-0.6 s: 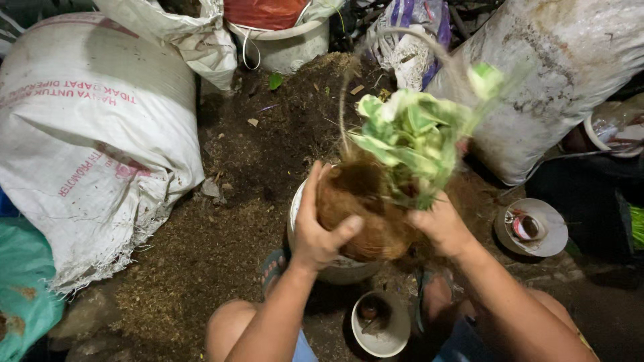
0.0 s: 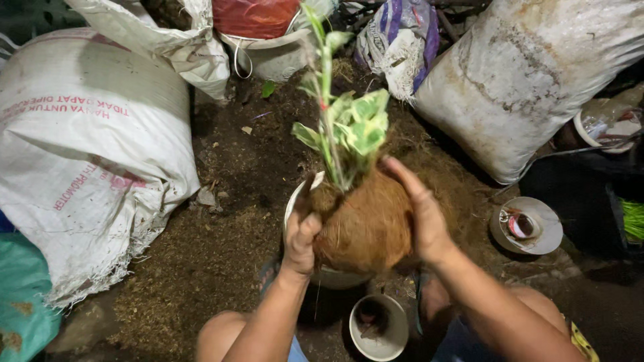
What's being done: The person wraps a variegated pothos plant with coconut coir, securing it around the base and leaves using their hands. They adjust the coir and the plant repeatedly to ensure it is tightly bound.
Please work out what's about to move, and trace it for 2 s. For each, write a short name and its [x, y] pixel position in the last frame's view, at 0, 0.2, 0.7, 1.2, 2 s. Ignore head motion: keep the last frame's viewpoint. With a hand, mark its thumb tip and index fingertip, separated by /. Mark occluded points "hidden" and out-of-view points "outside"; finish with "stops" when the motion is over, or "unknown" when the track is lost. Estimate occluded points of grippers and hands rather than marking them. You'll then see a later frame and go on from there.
variegated pothos in a coconut coir ball: [360, 201] [364, 209] [367, 215] [372, 223] [355, 223]
left hand: [316, 223]/[327, 183] [321, 227]/[330, 182] [323, 220]/[339, 193] [352, 242]/[343, 202] [317, 212]/[342, 200]
right hand: [430, 195]/[389, 163] [407, 203]/[379, 176] [421, 176]/[376, 183] [410, 180]/[378, 192] [416, 190]/[367, 191]

